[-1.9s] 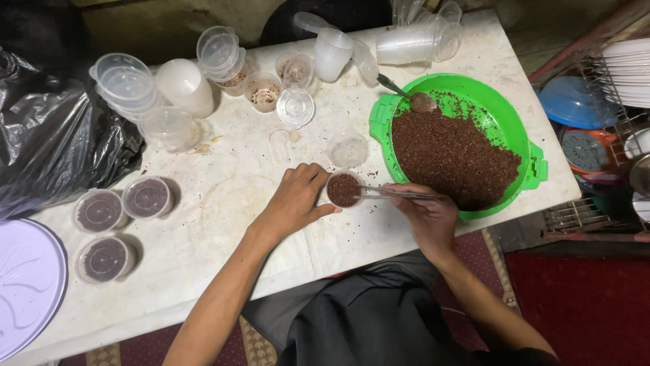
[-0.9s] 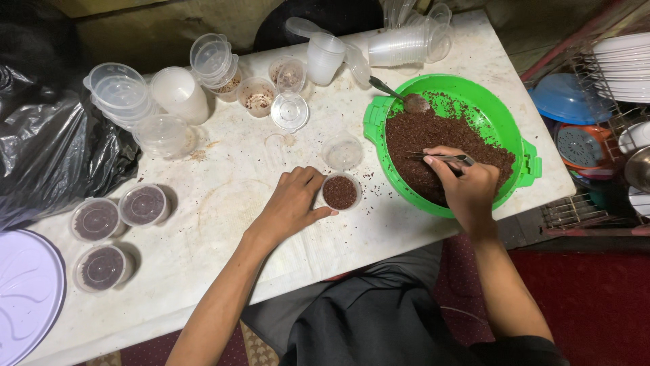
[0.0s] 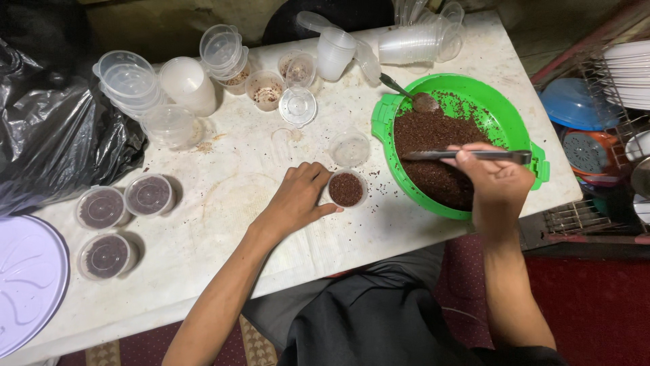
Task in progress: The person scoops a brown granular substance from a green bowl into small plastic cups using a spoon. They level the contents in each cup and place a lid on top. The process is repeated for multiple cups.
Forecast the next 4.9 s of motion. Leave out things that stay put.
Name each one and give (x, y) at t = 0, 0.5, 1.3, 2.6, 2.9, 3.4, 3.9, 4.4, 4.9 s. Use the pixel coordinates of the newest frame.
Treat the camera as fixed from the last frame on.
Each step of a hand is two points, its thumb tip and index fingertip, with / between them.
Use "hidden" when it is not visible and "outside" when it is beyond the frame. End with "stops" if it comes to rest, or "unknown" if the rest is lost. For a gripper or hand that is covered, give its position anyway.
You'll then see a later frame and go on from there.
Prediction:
metal tweezers: (467, 156) (381, 200) (385, 191) (388, 196) (383, 190) (368, 197) (362, 192) (368, 191) (368, 198)
right hand: (457, 149)/(460, 145) (367, 200)/(365, 193) (372, 190)/(369, 188) (380, 193)/(376, 191) (369, 190)/(364, 186) (362, 197)/(355, 193) (357, 193)/(349, 191) (362, 192)/(355, 189) (361, 199)/(356, 195)

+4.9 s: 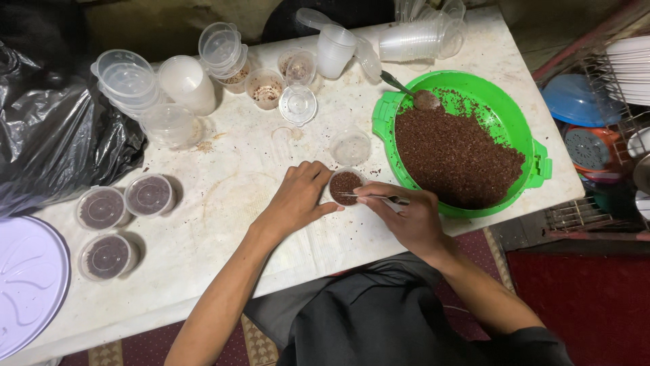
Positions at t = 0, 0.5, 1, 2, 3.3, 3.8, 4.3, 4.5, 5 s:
metal tweezers: (370, 196) (379, 198) (381, 190) (370, 193) (381, 196) (382, 191) (383, 188) (382, 184) (385, 180)
right hand: (363, 197)/(357, 193) (377, 197)/(369, 192) (377, 192)/(370, 190) (364, 193)/(358, 188) (378, 196)/(372, 195) (377, 193)/(370, 190) (380, 190)/(373, 186) (379, 184)/(373, 183) (377, 181)/(372, 178)

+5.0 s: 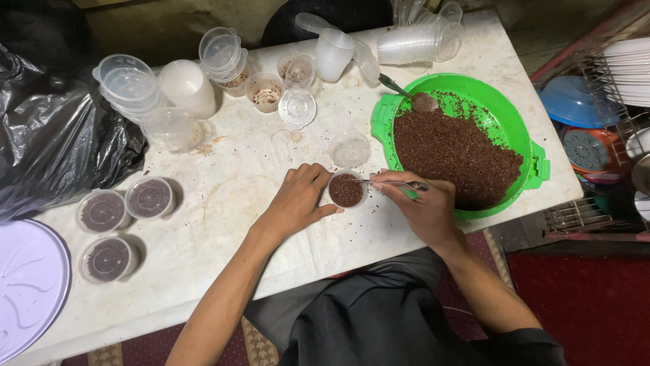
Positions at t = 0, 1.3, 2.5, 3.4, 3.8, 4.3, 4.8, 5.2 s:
metal tweezers: (384, 182) (371, 186) (377, 197) (387, 191) (389, 193) (486, 146) (460, 145) (457, 144)
right hand: (376, 183)/(371, 180) (365, 186)/(358, 185) (372, 195)/(364, 194) (379, 193)/(373, 187) (381, 194)/(376, 193) (472, 144)/(479, 135) (445, 144)/(449, 139) (446, 142)/(448, 142)

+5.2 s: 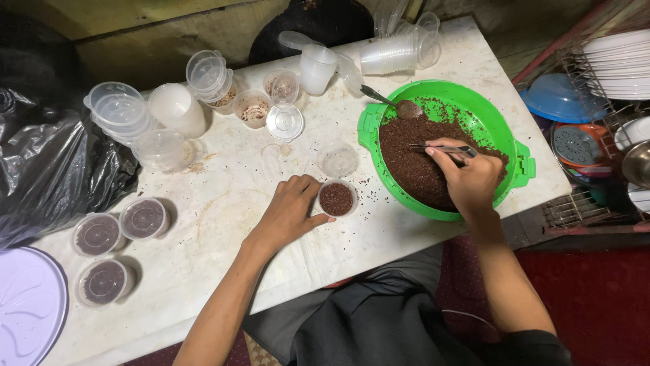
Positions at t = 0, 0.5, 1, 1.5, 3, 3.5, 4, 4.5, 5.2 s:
metal tweezers: (440, 148) (456, 150) (382, 199) (383, 200) (365, 207) (374, 196) (365, 201) (358, 198) (376, 189)
right hand: (430, 147)/(431, 147) (446, 145)/(449, 148) (371, 202)/(371, 194) (372, 203)/(372, 198) (359, 207)/(353, 205) (366, 196)/(359, 194) (360, 201)/(354, 200) (351, 199)/(344, 198) (359, 192)/(351, 192)

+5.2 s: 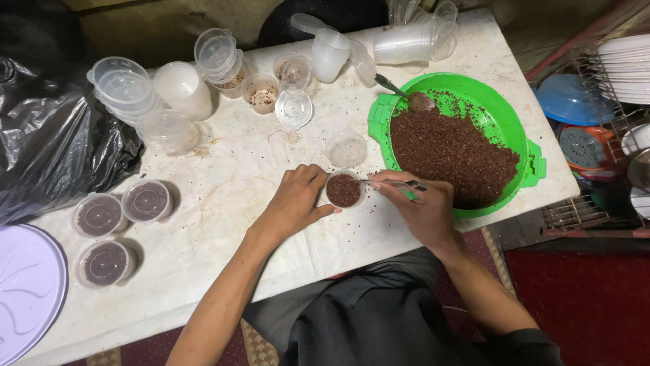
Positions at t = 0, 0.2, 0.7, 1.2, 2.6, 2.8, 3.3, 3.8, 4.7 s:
metal tweezers: (387, 182) (379, 188) (370, 189) (376, 198) (387, 179) (383, 183) (380, 180) (368, 180) (381, 187)

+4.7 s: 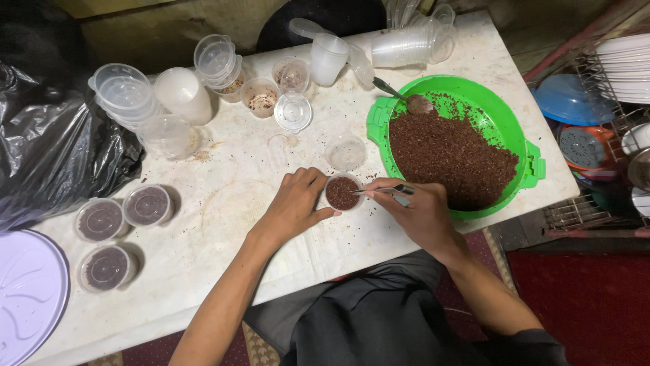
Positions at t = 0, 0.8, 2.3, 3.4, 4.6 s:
metal tweezers: (380, 190) (361, 194) (363, 188) (418, 169) (480, 143)
right hand: (373, 188)/(365, 188) (356, 195)/(350, 194) (356, 191)/(352, 188) (402, 169)/(404, 166) (470, 140)/(477, 136)

